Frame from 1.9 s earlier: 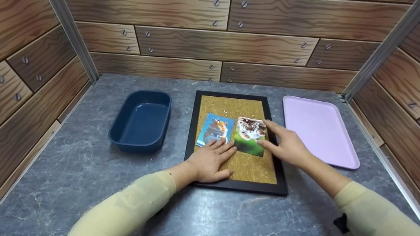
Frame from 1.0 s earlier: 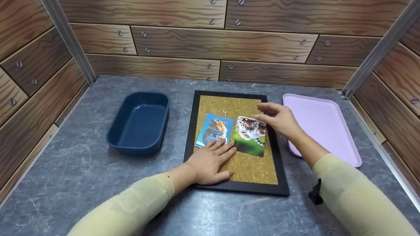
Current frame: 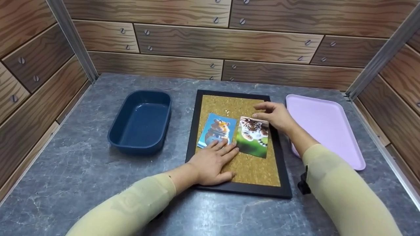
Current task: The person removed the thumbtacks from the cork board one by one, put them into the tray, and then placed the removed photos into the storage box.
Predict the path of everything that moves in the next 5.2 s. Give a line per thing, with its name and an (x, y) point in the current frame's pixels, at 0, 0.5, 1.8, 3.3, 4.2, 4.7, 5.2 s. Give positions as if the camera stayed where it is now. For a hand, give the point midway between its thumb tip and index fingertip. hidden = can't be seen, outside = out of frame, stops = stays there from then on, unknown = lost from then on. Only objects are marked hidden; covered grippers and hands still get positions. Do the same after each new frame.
right hand: (259, 114) (255, 118) (253, 122) stops

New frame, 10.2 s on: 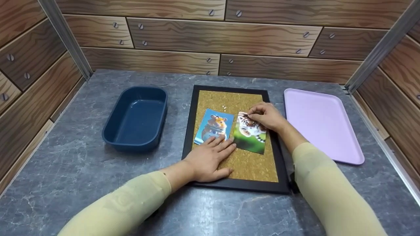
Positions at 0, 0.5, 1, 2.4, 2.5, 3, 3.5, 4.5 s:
small metal thumbtack: (248, 114) (249, 114) (248, 114) (257, 104) (259, 104) (271, 103) (282, 104) (294, 106)
right hand: (253, 119) (254, 118) (254, 118) (263, 109) (264, 108) (277, 107) (287, 108) (298, 110)

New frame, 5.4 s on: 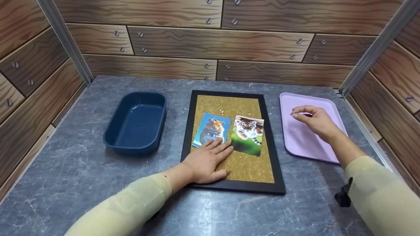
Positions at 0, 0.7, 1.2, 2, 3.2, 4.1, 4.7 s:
small metal thumbtack: (291, 114) (292, 118) (294, 121) (294, 125) (293, 129) stops
right hand: (296, 117) (296, 121) (298, 124) (298, 128) stops

